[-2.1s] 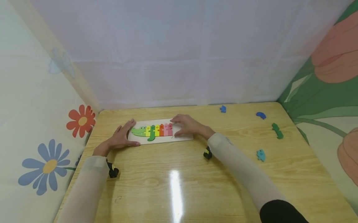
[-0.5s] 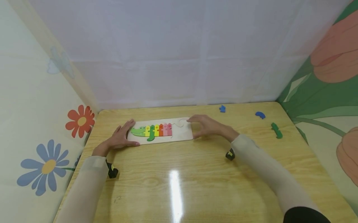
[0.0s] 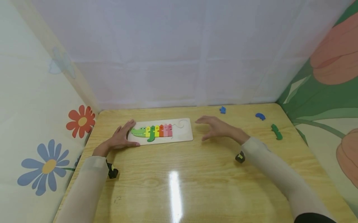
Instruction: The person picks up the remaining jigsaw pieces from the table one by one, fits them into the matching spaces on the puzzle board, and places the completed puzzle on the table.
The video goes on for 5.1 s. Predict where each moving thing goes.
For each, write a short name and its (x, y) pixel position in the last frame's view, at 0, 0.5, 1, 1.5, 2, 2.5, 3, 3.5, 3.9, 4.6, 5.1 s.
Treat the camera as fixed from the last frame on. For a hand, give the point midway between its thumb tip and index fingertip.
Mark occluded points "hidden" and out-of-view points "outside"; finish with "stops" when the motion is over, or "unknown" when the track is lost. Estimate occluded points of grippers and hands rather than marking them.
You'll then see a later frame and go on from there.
right hand: (193, 131) (201, 131) (211, 131) (221, 130) (230, 129) (239, 129) (250, 130) (259, 129) (265, 130) (269, 133) (270, 133)

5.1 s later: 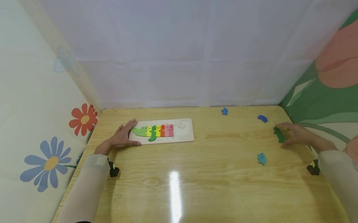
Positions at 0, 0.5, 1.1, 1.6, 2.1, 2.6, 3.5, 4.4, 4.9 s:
dark green jigsaw piece: (279, 134) (279, 134) (279, 135) (279, 135) (278, 135) (277, 135) (276, 132) (271, 129) (265, 129)
right hand: (272, 136) (272, 136) (272, 136) (271, 136) (270, 135) (269, 136) (268, 132) (262, 130) (257, 129)

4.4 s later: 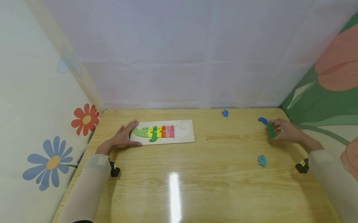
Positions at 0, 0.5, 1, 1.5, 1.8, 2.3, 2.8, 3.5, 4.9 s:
dark green jigsaw piece: (271, 131) (266, 130) (260, 128) (254, 128) (251, 127) (246, 126) (241, 126) (234, 126) (218, 126)
right hand: (263, 132) (257, 130) (252, 129) (247, 128) (244, 128) (239, 127) (234, 127) (227, 126) (211, 127)

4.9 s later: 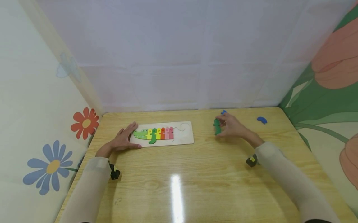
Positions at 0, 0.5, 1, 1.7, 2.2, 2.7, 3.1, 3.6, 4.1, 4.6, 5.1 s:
dark green jigsaw piece: (217, 126) (212, 128) (206, 129) (198, 129) (192, 130) (187, 130) (184, 130) (181, 131) (178, 132) stops
right hand: (210, 127) (205, 128) (199, 129) (190, 129) (184, 131) (179, 131) (176, 131) (173, 132) (171, 133) (169, 134) (169, 137)

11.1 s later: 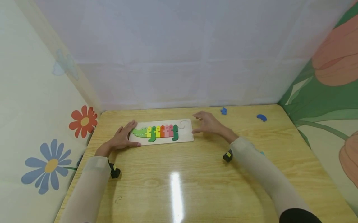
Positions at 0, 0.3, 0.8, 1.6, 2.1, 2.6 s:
right hand: (187, 124) (190, 123) (196, 121) (206, 116) (211, 114) (215, 112)

